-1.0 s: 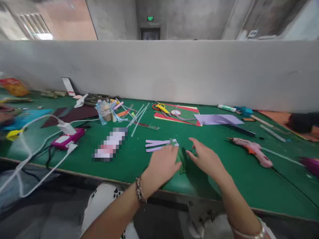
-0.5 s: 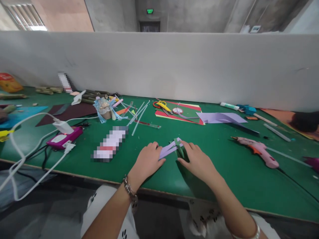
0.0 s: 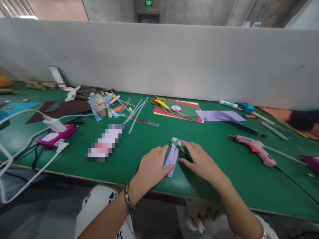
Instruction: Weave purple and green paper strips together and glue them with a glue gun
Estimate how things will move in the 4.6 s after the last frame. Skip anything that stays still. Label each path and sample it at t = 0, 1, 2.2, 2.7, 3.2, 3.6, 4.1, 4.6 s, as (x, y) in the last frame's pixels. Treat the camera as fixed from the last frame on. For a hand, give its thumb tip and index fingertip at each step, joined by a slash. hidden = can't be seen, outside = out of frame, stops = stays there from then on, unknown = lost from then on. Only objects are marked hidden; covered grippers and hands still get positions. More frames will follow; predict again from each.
woven purple and green paper strips: (174, 153) (178, 155) (185, 161) (185, 162) (185, 161) (185, 160) (188, 163) (190, 165)
left hand: (171, 165)/(168, 148) (169, 162)/(171, 148) (186, 191)/(183, 171) (182, 184)/(181, 165) (176, 178)/(175, 157) (171, 160)/(168, 142) (174, 162)/(174, 149) (177, 177)/(177, 160)
right hand: (183, 158)/(178, 144) (188, 156)/(184, 144) (187, 157)/(178, 150) (182, 157)/(177, 145) (180, 160)/(176, 146) (193, 162)/(187, 143) (199, 155)/(193, 141) (208, 169)/(206, 169)

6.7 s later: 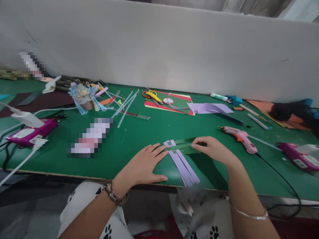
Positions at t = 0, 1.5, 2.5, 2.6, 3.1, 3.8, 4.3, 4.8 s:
left hand: (167, 180)/(169, 152) (166, 180)/(170, 155) (118, 127)/(117, 118) (143, 138)/(144, 128) (165, 153)/(162, 144) (163, 148)/(160, 140) (163, 148)/(160, 144) (162, 148)/(160, 146)
right hand: (191, 145)/(193, 150) (186, 152)/(188, 157) (184, 145)/(184, 149) (184, 146)/(184, 149) (181, 149)/(176, 142) (178, 146)/(169, 142) (172, 149)/(165, 142) (174, 149)/(164, 141)

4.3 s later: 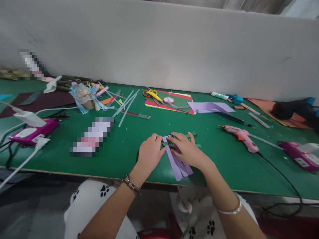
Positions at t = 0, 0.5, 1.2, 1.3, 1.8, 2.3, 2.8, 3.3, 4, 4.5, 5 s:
woven purple and green paper strips: (177, 154) (177, 153) (177, 153) (177, 153) (178, 152) (184, 149) (178, 144) (174, 141) stops
left hand: (164, 147)/(161, 143) (163, 147)/(161, 145) (166, 159)/(163, 147) (167, 160)/(163, 148) (168, 161)/(164, 148) (173, 169)/(177, 161) (167, 156)/(169, 146) (164, 155)/(166, 149) (169, 154)/(167, 143) (168, 154)/(168, 144) (169, 156)/(170, 147)
right hand: (173, 148)/(166, 141) (175, 148)/(165, 140) (174, 147)/(166, 141) (175, 146)/(166, 141) (174, 151)/(175, 153) (178, 158)/(182, 148) (177, 154)/(171, 144) (176, 150)/(173, 146) (174, 146)/(173, 146) (178, 147)/(179, 149) (174, 149)/(176, 149)

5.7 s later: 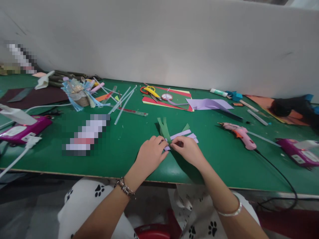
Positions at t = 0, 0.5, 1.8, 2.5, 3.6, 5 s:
left hand: (166, 151)/(165, 148) (167, 153)/(164, 150) (167, 152)/(170, 148) (172, 163)/(173, 147) unknown
right hand: (172, 145)/(172, 148) (170, 146)/(172, 148) (186, 134)/(184, 126) (182, 128)/(181, 129) (175, 129)/(172, 132) (184, 141)/(179, 141)

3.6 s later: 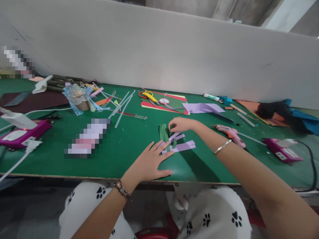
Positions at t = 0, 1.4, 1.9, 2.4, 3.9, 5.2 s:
clear ruler with red print: (134, 116) (135, 115) (86, 39) (106, 102) (107, 104) (107, 104)
right hand: (173, 131)/(170, 134) (181, 143)/(177, 142) (181, 145)/(177, 146) (180, 146)/(177, 146) (179, 150)/(178, 149) (179, 142)/(174, 142)

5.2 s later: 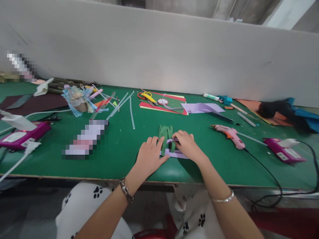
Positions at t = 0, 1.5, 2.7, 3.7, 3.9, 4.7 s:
left hand: (167, 155)/(163, 140) (169, 146)/(166, 132) (161, 148)/(157, 135) (160, 148)/(159, 135) (159, 146)/(160, 136) (158, 146)/(160, 136)
right hand: (177, 142)/(172, 142) (176, 137)/(176, 141) (177, 139)/(176, 141) (179, 141)/(175, 139) (178, 143)/(174, 143) (186, 147)/(183, 149)

